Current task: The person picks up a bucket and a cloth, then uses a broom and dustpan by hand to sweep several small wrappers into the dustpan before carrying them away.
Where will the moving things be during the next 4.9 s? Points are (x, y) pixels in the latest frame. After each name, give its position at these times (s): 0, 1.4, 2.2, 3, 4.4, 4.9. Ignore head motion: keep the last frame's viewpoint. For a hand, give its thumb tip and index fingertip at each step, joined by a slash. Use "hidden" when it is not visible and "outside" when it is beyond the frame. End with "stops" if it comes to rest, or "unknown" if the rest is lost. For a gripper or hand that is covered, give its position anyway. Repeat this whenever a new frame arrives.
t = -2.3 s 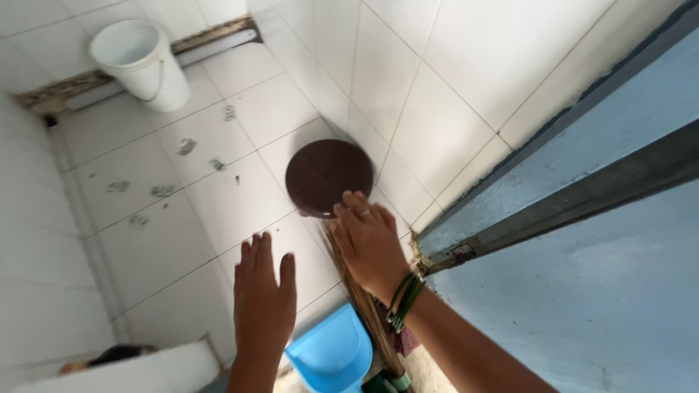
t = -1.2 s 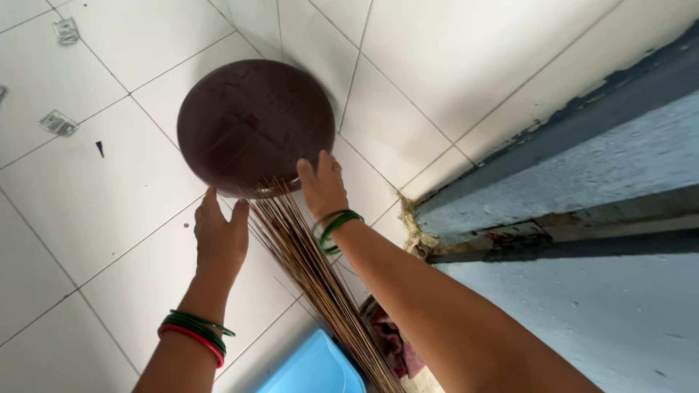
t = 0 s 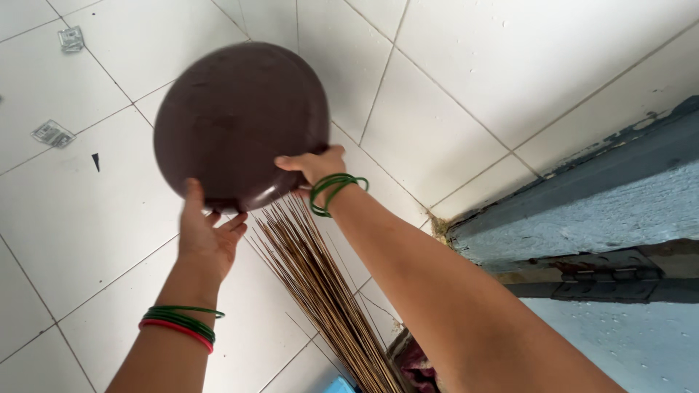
round brown plastic stool: (241, 126) outside outside outside outside outside
left hand: (191, 179)/(195, 203) outside outside outside outside outside
right hand: (280, 162)/(321, 154) outside outside outside outside outside

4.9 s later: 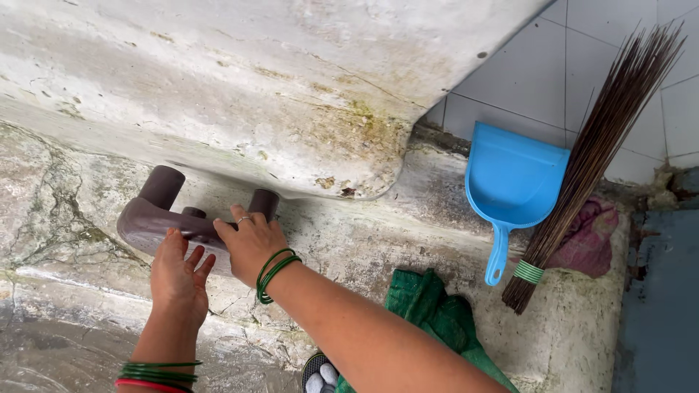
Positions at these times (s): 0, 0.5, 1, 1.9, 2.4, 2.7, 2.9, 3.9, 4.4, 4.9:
round brown plastic stool: (188, 224) (209, 235) stops
pink cloth: (584, 237) (584, 237) (584, 237) (584, 237) (596, 245) (595, 255) (644, 273) (302, 112) (281, 122) (341, 133)
left hand: (175, 234)/(173, 230) (299, 181)/(285, 170) (472, 208)/(447, 203) (554, 211)/(546, 186) (578, 215)/(575, 200) (568, 223)/(562, 206) (581, 234)/(572, 206) (296, 162)/(281, 76) (218, 149)/(223, 88) (405, 198)/(434, 152)
right hand: (243, 256)/(219, 224) (345, 212)/(338, 188) (532, 217)/(528, 196) (595, 235)/(632, 225) (592, 235)/(612, 235) (606, 262)/(618, 260) (668, 301)/(685, 298) (403, 176)/(419, 118) (354, 180)/(358, 136) (470, 180)/(473, 158)

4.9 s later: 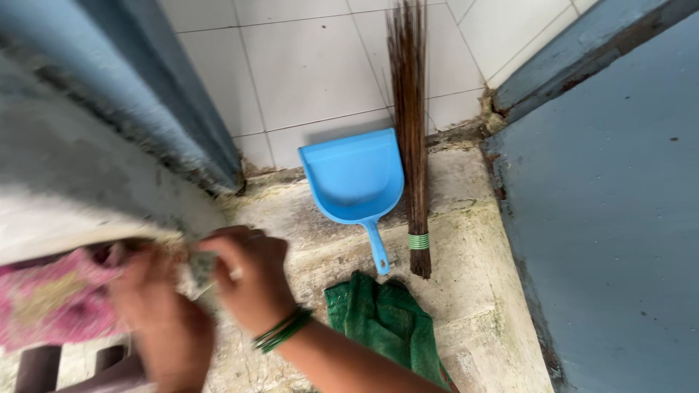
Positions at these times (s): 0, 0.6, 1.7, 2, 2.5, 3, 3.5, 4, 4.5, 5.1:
stick broom with green band: (412, 136) (412, 136) (398, 147) (420, 139) (359, 78) (335, 66) (329, 28) (329, 28) outside outside
blue plastic dustpan: (353, 179) (353, 179) (343, 186) (332, 157) (277, 80) (270, 41) (264, 13) (264, 13) outside outside
left hand: (178, 298)/(173, 254) (349, 222)/(337, 203) (365, 227)/(358, 225) (353, 207)/(349, 204) (296, 99)/(292, 101) (291, 70)/(262, 49) (300, 59)/(277, 40) (298, 48)/(260, 36) (303, 35)/(283, 30) outside
right hand: (216, 260)/(201, 248) (381, 210)/(382, 197) (398, 218)/(417, 216) (418, 206)/(422, 207) (358, 89)/(371, 103) (340, 90)/(355, 75) (349, 72)/(354, 70) (324, 42)/(333, 31) (362, 26)/(374, 11) outside

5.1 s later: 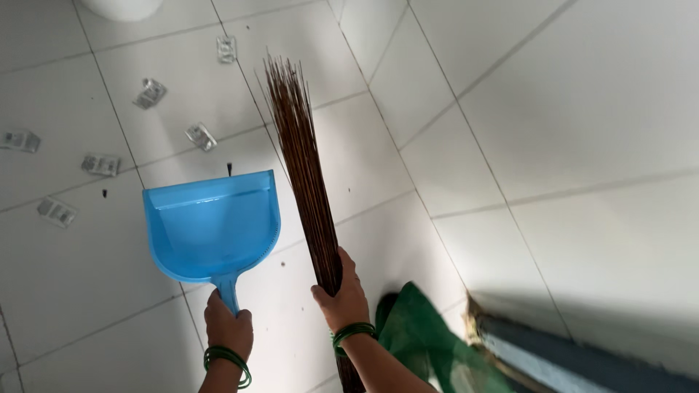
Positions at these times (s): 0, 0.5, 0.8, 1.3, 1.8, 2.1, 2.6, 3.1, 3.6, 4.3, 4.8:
stick broom with green band: (313, 213) (304, 146) (301, 136) (321, 85) (312, 75) (335, 75) (324, 73) (319, 46) (309, 44) (242, 39) (274, 27)
blue plastic dustpan: (213, 229) (197, 166) (198, 144) (194, 102) (200, 79) (192, 73) (204, 78) stops
left hand: (244, 313)/(216, 292) (239, 240)/(211, 224) (233, 215)/(211, 201) (209, 161)/(197, 153) (223, 134)/(196, 121) (215, 124)/(201, 120) (265, 132)/(252, 107) (275, 147)/(253, 115) (281, 152)/(258, 121) (279, 153)/(258, 124) (209, 131)/(166, 122)
right hand: (315, 290)/(342, 249) (317, 210)/(341, 177) (310, 188)/(331, 155) (319, 121)/(340, 92) (330, 111)/(339, 78) (336, 100)/(355, 71) (330, 102)/(341, 72) (321, 70)/(336, 42) (326, 112)/(345, 70) (266, 98)/(272, 55) (274, 74)/(289, 34)

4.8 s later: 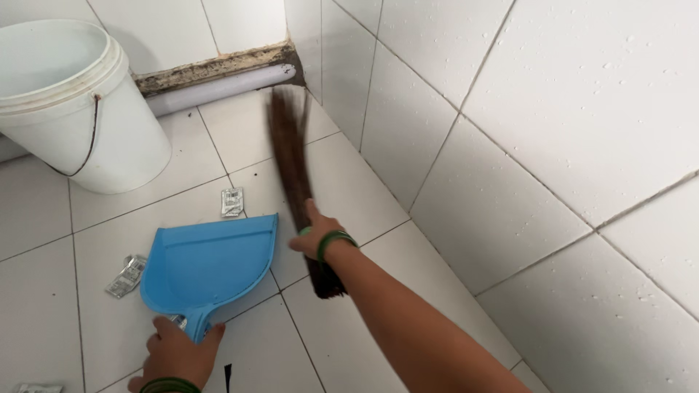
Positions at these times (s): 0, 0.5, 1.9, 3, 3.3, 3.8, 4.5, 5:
stick broom with green band: (298, 191) (241, 200) (281, 221) (265, 265) (334, 237) (230, 316) (223, 336) (390, 302)
blue plastic dustpan: (210, 265) (197, 266) (186, 269) (113, 292) (70, 304) (66, 312) (26, 345) (72, 313)
left hand: (213, 328)/(159, 323) (213, 332)/(193, 328) (191, 336)/(177, 332) (103, 362)/(93, 362) (65, 380)/(54, 387) (69, 381)/(59, 381) outside (70, 384)/(62, 385)
right hand: (294, 249)/(312, 200) (268, 266)/(271, 211) (321, 299)/(319, 242) (339, 343)/(322, 280) (343, 312)/(355, 254) outside/(287, 337) outside/(282, 370) outside/(419, 343)

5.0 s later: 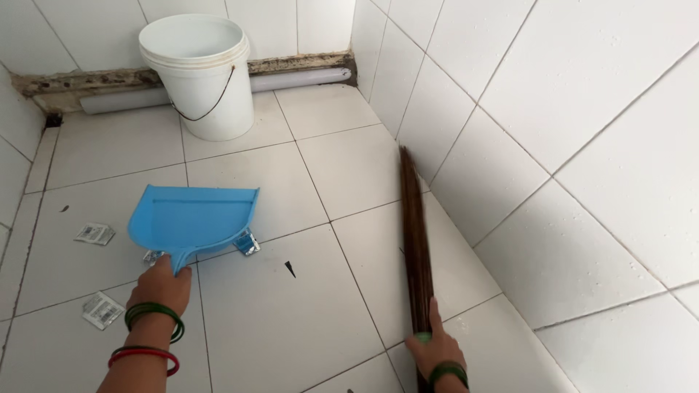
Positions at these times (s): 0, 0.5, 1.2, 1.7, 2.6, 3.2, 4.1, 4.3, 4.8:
stick broom with green band: (417, 262) (305, 285) (361, 275) (342, 252) (282, 236) (268, 227) (229, 203) (230, 187) (190, 181)
blue plastic dustpan: (193, 221) (187, 218) (186, 223) (171, 232) (114, 244) (126, 219) (115, 244) (107, 248) (77, 286)
left hand: (185, 270)/(174, 273) (178, 269)/(167, 274) (174, 269)/(163, 275) (165, 283)/(154, 291) (154, 288)/(143, 302) (158, 269)/(133, 278) (129, 311)/(95, 306) (120, 318)/(89, 312) (97, 353)/(60, 347)
right hand: (409, 337)/(437, 299) outside/(337, 333) (353, 383)/(379, 326) (349, 328)/(371, 275) (297, 309)/(316, 251) (286, 301)/(299, 244) (265, 260)/(262, 216) (240, 232)/(249, 190) (192, 221)/(208, 180)

